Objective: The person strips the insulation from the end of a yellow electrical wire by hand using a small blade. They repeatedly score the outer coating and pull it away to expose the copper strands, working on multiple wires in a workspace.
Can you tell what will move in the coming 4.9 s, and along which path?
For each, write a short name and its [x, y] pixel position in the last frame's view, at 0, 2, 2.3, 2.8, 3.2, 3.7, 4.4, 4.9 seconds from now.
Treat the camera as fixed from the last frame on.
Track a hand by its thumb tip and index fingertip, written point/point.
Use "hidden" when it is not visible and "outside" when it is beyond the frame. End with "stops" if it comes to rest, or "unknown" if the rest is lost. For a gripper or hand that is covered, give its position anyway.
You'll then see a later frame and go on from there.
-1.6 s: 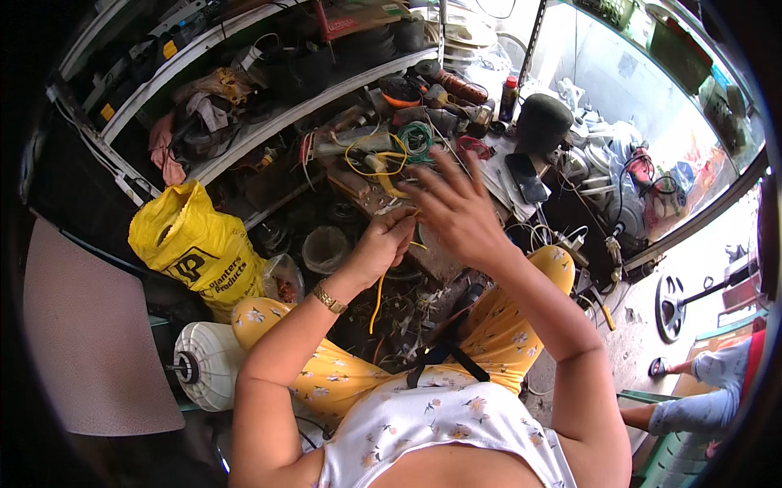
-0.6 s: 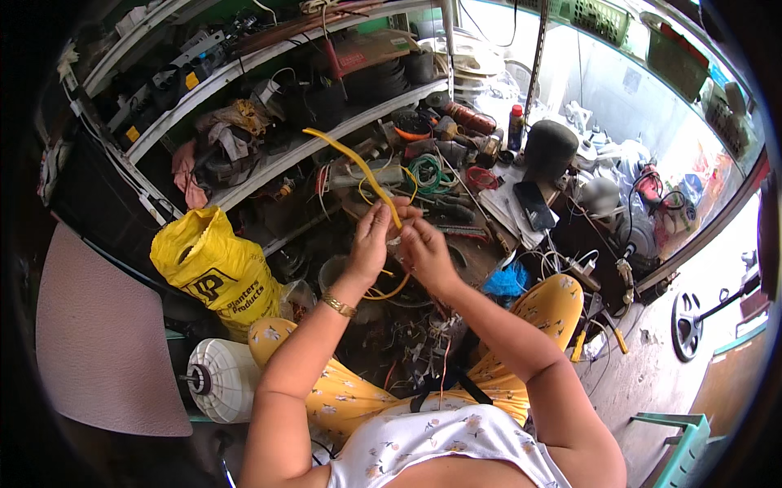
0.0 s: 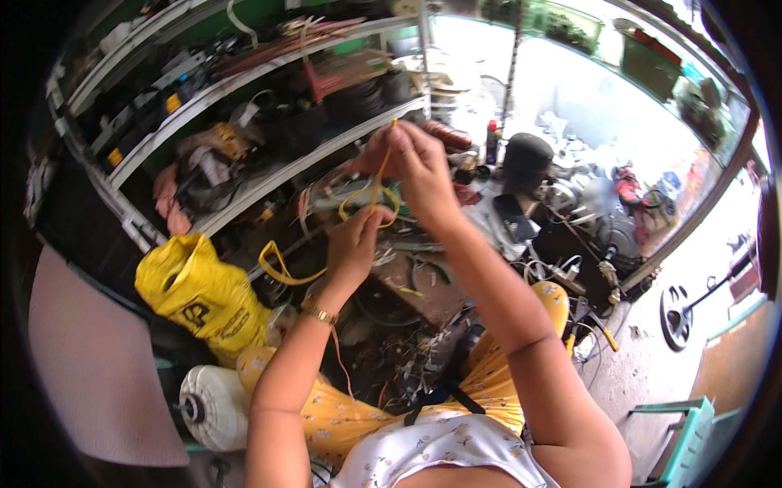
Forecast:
yellow electrical wire: [374, 201] [393, 261] [383, 248] [377, 258] [370, 258] [391, 245] [397, 246] [398, 259]
red-handled utility knife: [422, 248] [422, 248] [422, 248] [422, 248] [439, 216] [392, 259] [396, 258] [402, 253]
left hand: [374, 214]/[381, 216] [388, 269]/[393, 273] [375, 259]/[382, 271] [372, 270]/[375, 267] [370, 268]/[372, 270] [384, 268]/[389, 266] [383, 275]/[384, 268] [384, 282]/[382, 280]
right hand: [402, 127]/[381, 135] [402, 162]/[406, 178] [398, 176]/[405, 188] [438, 251]/[438, 242] [440, 227]/[442, 222] [395, 265]/[390, 260] [397, 261]/[391, 258] [404, 255]/[400, 249]

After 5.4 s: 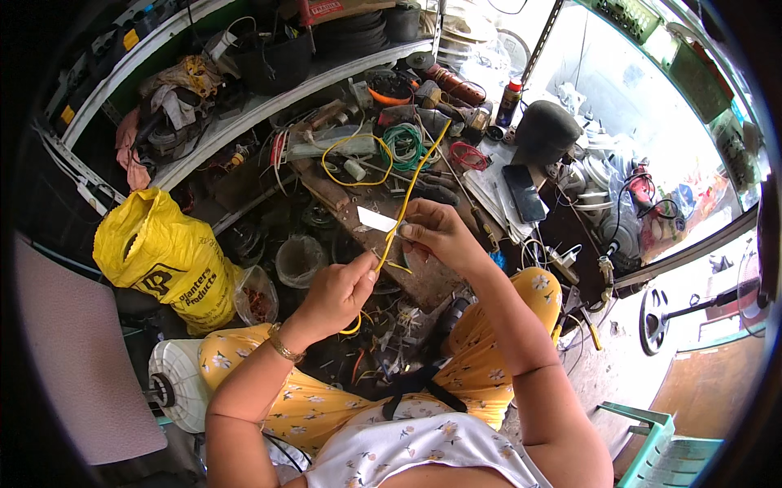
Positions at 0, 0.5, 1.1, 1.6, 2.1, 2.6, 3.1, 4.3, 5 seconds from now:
yellow electrical wire: [387, 248] [393, 259] [389, 229] [388, 246] [384, 258] [397, 309] [380, 276] [373, 269] [380, 269]
red-handled utility knife: [401, 228] [423, 217] [386, 248] [398, 233] [407, 223] [477, 177] [404, 228] [449, 204] [405, 237]
left hand: [374, 273]/[368, 277] [371, 282]/[365, 297] [375, 256]/[375, 251] [382, 265]/[382, 265] [376, 281]/[376, 283] [382, 319]/[384, 326] [379, 283]/[385, 282] [367, 285]/[369, 291] [371, 283]/[371, 288]
right hand: [402, 227]/[397, 220] [422, 214]/[409, 211] [387, 248]/[382, 243] [397, 233]/[393, 231] [407, 222]/[404, 219] [477, 166]/[468, 154] [404, 223]/[399, 223] [451, 201]/[443, 189] [407, 233]/[404, 232]

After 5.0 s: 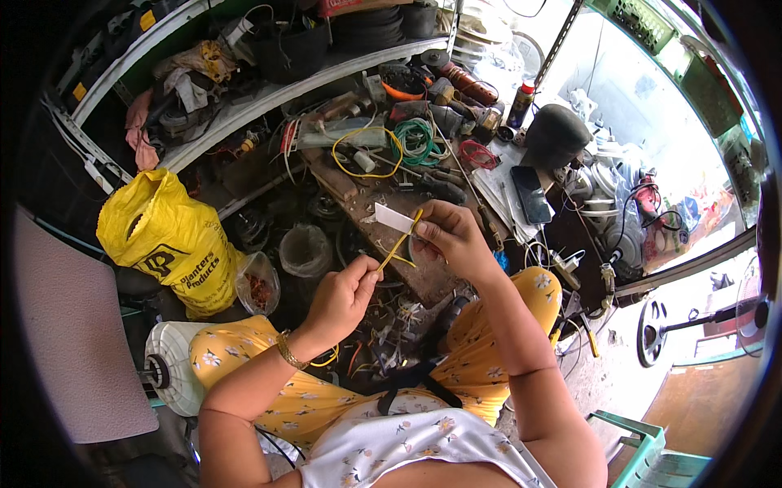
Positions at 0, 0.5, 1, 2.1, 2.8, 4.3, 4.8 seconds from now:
yellow electrical wire: [386, 260] [350, 235] [358, 247] [386, 236] [382, 239] [399, 249] [400, 258]
red-handled utility knife: [414, 228] [470, 182] [439, 220] [429, 199] [394, 272] [399, 286] [401, 292]
left hand: [377, 273]/[376, 278] [350, 249]/[356, 260] [334, 169]/[344, 171] [379, 252]/[391, 253] [373, 264]/[378, 260] [371, 293]/[382, 285] [371, 306]/[382, 289]
right hand: [415, 225]/[412, 224] [475, 178]/[475, 162] [379, 274]/[370, 268] [436, 207]/[439, 198] [401, 264]/[398, 252] [401, 280]/[397, 275] [405, 282]/[400, 278]

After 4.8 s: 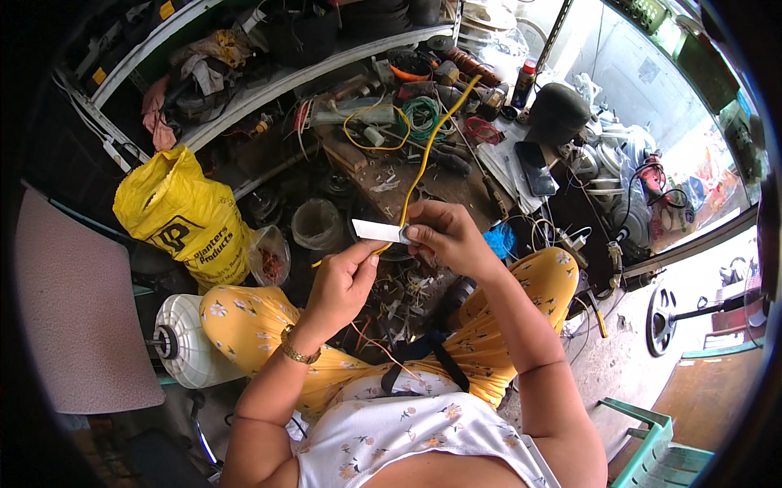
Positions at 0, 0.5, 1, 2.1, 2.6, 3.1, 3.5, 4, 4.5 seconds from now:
yellow electrical wire: [404, 211] [402, 218] [382, 244] [408, 223] [407, 221] [404, 242] [400, 241] [365, 194] [381, 181]
red-handled utility knife: [403, 234] [399, 244] [446, 204] [405, 238] [408, 234] [416, 223] [417, 220] [450, 177] [456, 194]
left hand: [376, 256]/[387, 241] [382, 254]/[381, 253] [373, 258]/[383, 267] [385, 256]/[386, 252] [387, 252]/[384, 251] [391, 257]/[390, 254] [384, 255]/[383, 256] [373, 201]/[378, 202] [386, 199]/[385, 199]
right hand: [408, 232]/[404, 230] [403, 241]/[402, 241] [439, 203]/[432, 205] [406, 246]/[399, 232] [407, 241]/[399, 229] [413, 234]/[408, 228] [416, 225]/[407, 215] [442, 177]/[450, 157] [378, 214]/[377, 211]

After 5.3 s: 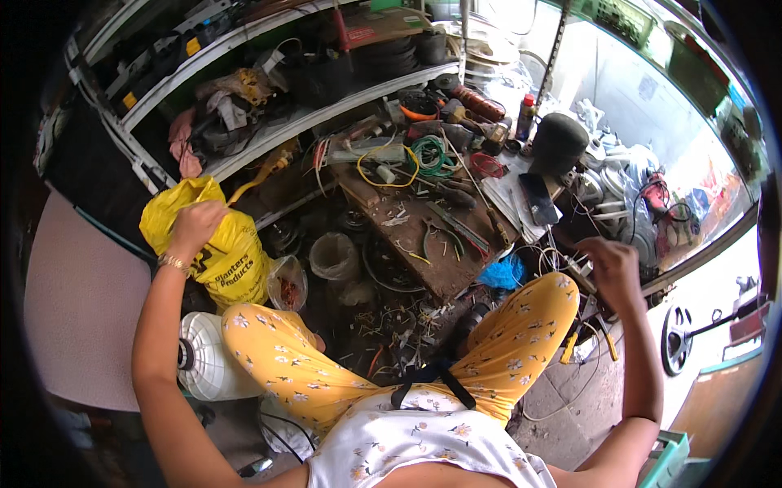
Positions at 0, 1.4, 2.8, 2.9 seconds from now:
bare copper wire: hidden [396, 267] [419, 311] [423, 314]
left hand: [227, 214]/[217, 218] [340, 199]/[344, 217] [422, 232]/[421, 255] [424, 236]/[425, 258]
right hand: [595, 253]/[588, 246] [444, 304]/[426, 288] [443, 254]/[442, 239] [442, 252]/[441, 240]

